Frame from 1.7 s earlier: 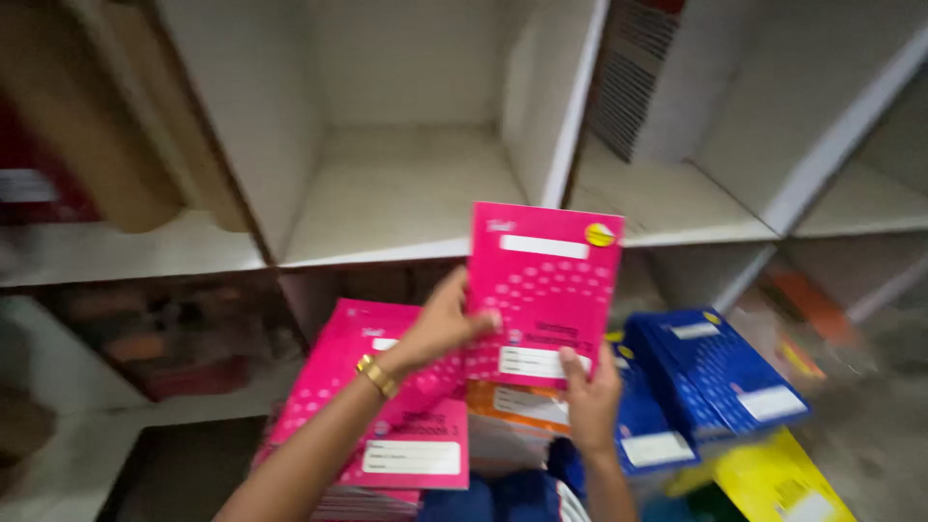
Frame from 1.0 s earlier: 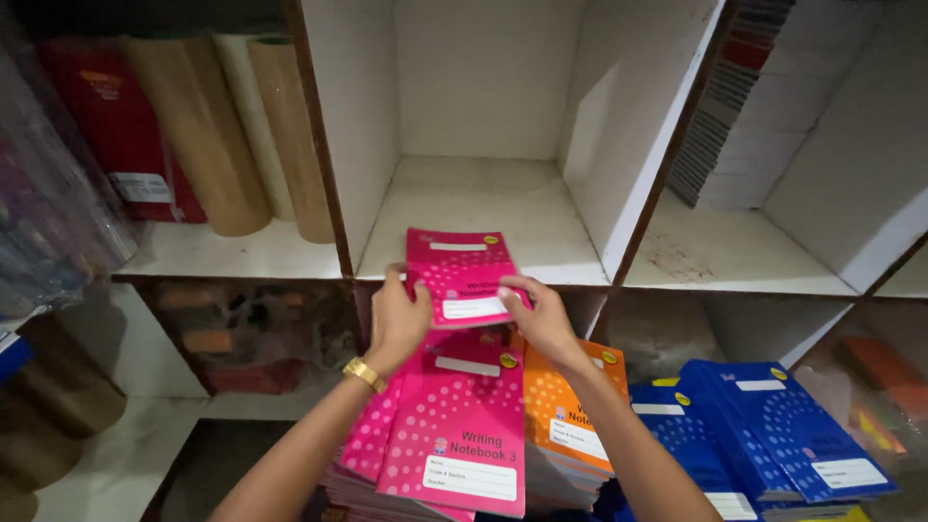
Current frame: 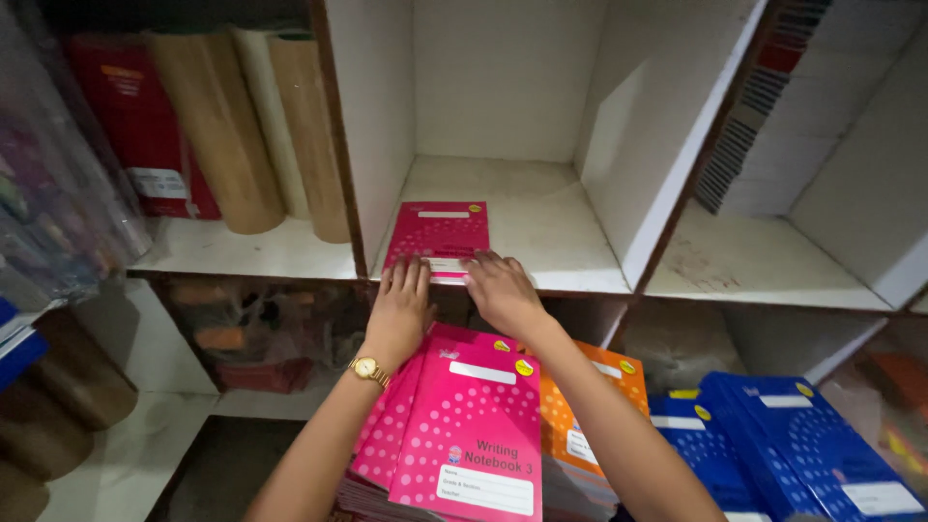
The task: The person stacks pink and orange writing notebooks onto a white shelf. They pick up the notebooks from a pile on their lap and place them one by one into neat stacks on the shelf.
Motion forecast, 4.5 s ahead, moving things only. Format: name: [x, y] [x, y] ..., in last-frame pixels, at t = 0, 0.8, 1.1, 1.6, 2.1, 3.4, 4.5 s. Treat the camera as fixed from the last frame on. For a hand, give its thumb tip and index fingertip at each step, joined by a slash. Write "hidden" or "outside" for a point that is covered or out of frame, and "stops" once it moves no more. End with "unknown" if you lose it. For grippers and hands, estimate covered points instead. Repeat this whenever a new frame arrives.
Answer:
pink writing notebook: [473, 428] [473, 428] [473, 428] [473, 428] [473, 428] [480, 407] [431, 242]
left hand: [435, 307]/[423, 261] [400, 297]/[393, 264] [408, 303]/[399, 269] [397, 317]/[392, 268] [428, 410]/[427, 387] outside/[479, 462] [407, 283]/[419, 273]
right hand: [468, 279]/[465, 260] [474, 272]/[475, 260] [475, 278]/[476, 262] [485, 332]/[482, 288] [507, 485]/[506, 433] [532, 471]/[535, 435] [453, 289]/[447, 274]

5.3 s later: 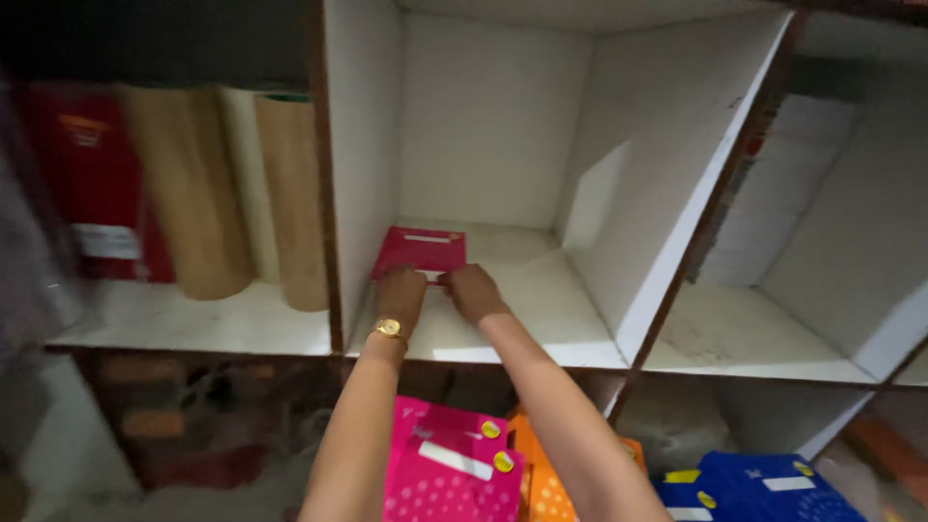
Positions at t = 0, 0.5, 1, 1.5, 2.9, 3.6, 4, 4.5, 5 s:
pink writing notebook: [422, 254] [421, 235] [423, 238] [425, 235] [417, 290] stops
pink writing notebook: [450, 486] [450, 486] [450, 486] [450, 486] [450, 486] outside [437, 518] outside [462, 326]
left hand: [412, 284]/[412, 285] [420, 267]/[417, 270] [426, 268]/[417, 272] [431, 270]/[414, 262] [377, 484]/[371, 465] outside outside outside [415, 413]/[406, 379]
right hand: [447, 287]/[444, 285] [445, 261]/[447, 262] [462, 279]/[455, 270] [460, 279]/[452, 261] outside/[490, 503] outside outside outside [522, 405]/[520, 372]

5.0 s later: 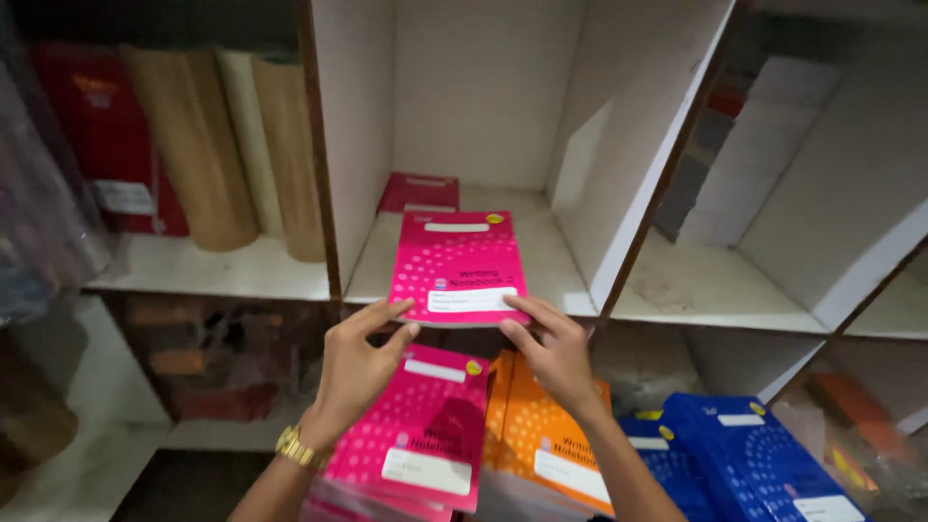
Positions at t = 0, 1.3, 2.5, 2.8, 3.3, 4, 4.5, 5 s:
pink writing notebook: [458, 267] [424, 198] [426, 188] [426, 187] [424, 187] [425, 182] stops
left hand: [414, 326]/[406, 300] [412, 240]/[406, 234] [426, 225]/[427, 201] [428, 225]/[427, 208] [426, 227]/[405, 206] [425, 221]/[402, 202] stops
right hand: [506, 325]/[506, 299] [468, 222]/[462, 217] [446, 231]/[455, 218] [444, 229]/[455, 216] [445, 226]/[458, 215] [452, 219]/[459, 211] stops

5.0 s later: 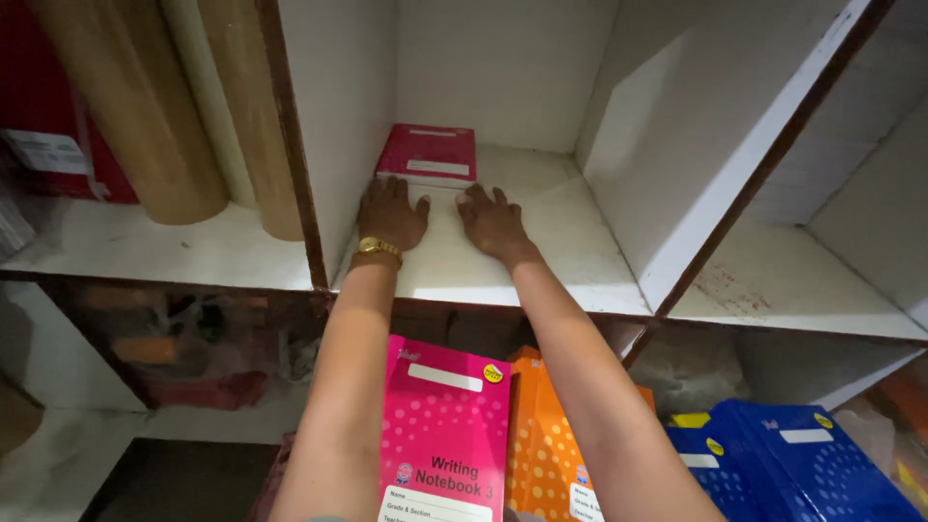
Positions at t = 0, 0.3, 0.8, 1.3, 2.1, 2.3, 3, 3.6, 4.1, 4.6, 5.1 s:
pink writing notebook: [429, 152] [424, 173] [424, 173] [424, 173] [424, 173] [424, 173] [424, 173] [424, 173] [424, 173] [424, 173] hidden
pink writing notebook: [442, 434] [442, 434] [442, 434] [442, 434] [410, 459] [409, 463] [514, 317] [438, 178] [418, 166] [416, 170] [418, 161]
left hand: [427, 198]/[400, 177] [426, 199]/[399, 180] [424, 243]/[427, 238] outside/[392, 488] outside outside [458, 468]/[488, 392] [411, 228]/[419, 213] [405, 207]/[407, 204] [401, 214]/[410, 208] [403, 215]/[406, 213]
right hand: [459, 201]/[467, 191] [461, 202]/[468, 192] [452, 253]/[449, 232] outside outside outside [636, 475]/[655, 446] [483, 233]/[479, 220] [465, 208]/[459, 200] [469, 208]/[463, 206] [471, 221]/[458, 195]

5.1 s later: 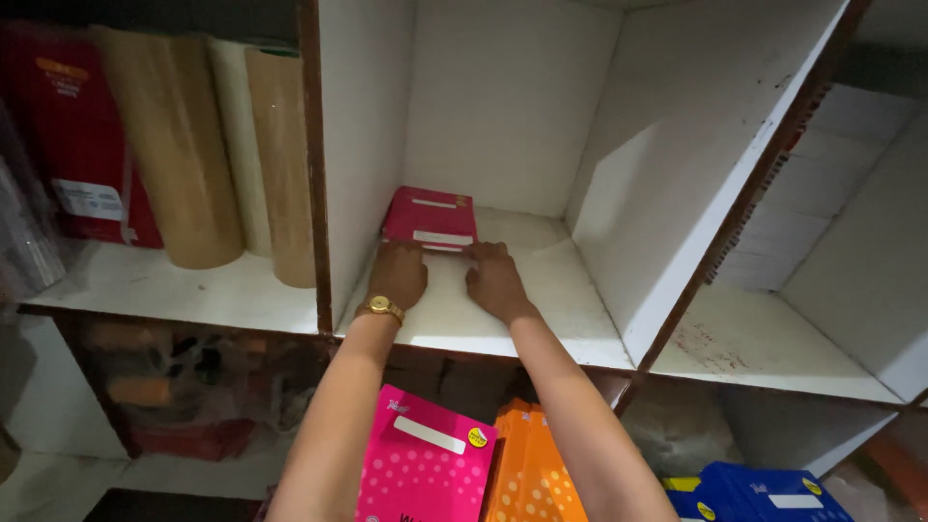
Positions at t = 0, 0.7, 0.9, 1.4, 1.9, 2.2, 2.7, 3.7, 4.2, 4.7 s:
pink writing notebook: [431, 218] [436, 218] [434, 216] [434, 219] [437, 212] [440, 216] [448, 193] stops
pink writing notebook: [425, 464] [425, 464] [425, 464] [425, 464] [425, 464] [425, 464] [425, 464] [425, 464] [406, 501] [401, 503]
left hand: [415, 264]/[418, 263] [422, 259]/[408, 239] [422, 255]/[404, 234] [425, 255]/[402, 234] [432, 254]/[409, 228] [431, 258]/[408, 235] [429, 252]/[410, 234] [390, 464]/[390, 455] outside outside
right hand: [476, 272]/[465, 249] [472, 272]/[469, 249] [475, 266]/[479, 242] [472, 260]/[471, 239] [468, 261]/[475, 240] [472, 260]/[475, 242] [477, 256]/[479, 242] outside/[437, 519] outside outside

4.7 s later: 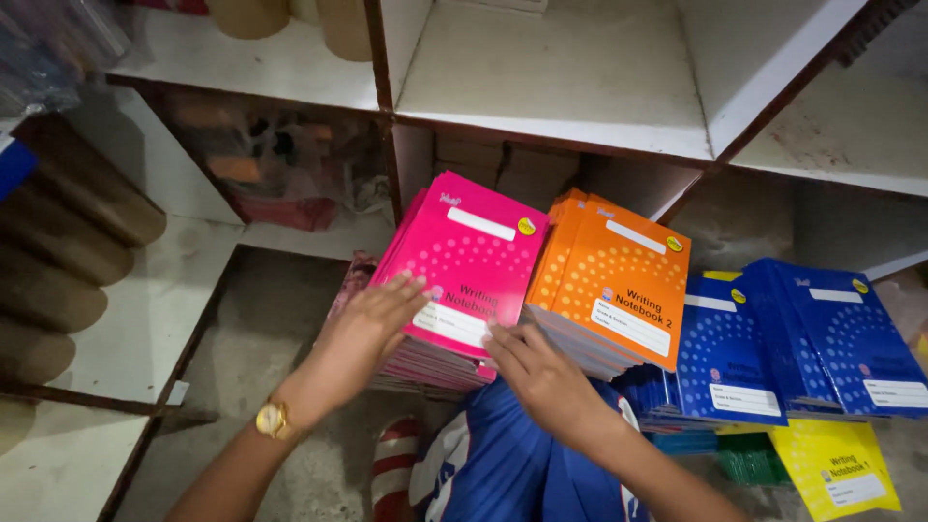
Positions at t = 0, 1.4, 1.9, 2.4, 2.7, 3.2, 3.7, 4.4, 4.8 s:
pink writing notebook: [463, 265] outside outside outside outside outside outside outside outside
left hand: [403, 339]/[426, 294] [494, 28]/outside [467, 1]/[477, 1] [461, 6]/[469, 6] outside/[474, 4] [477, 11]/[472, 10] [474, 7]/outside [487, 22]/outside [490, 17]/outside
right hand: [503, 371]/[489, 337] [605, 46]/[614, 34] [555, 12]/outside [551, 14]/outside [548, 21]/[541, 15] [548, 37]/outside [554, 38]/[546, 1] [535, 15]/outside outside

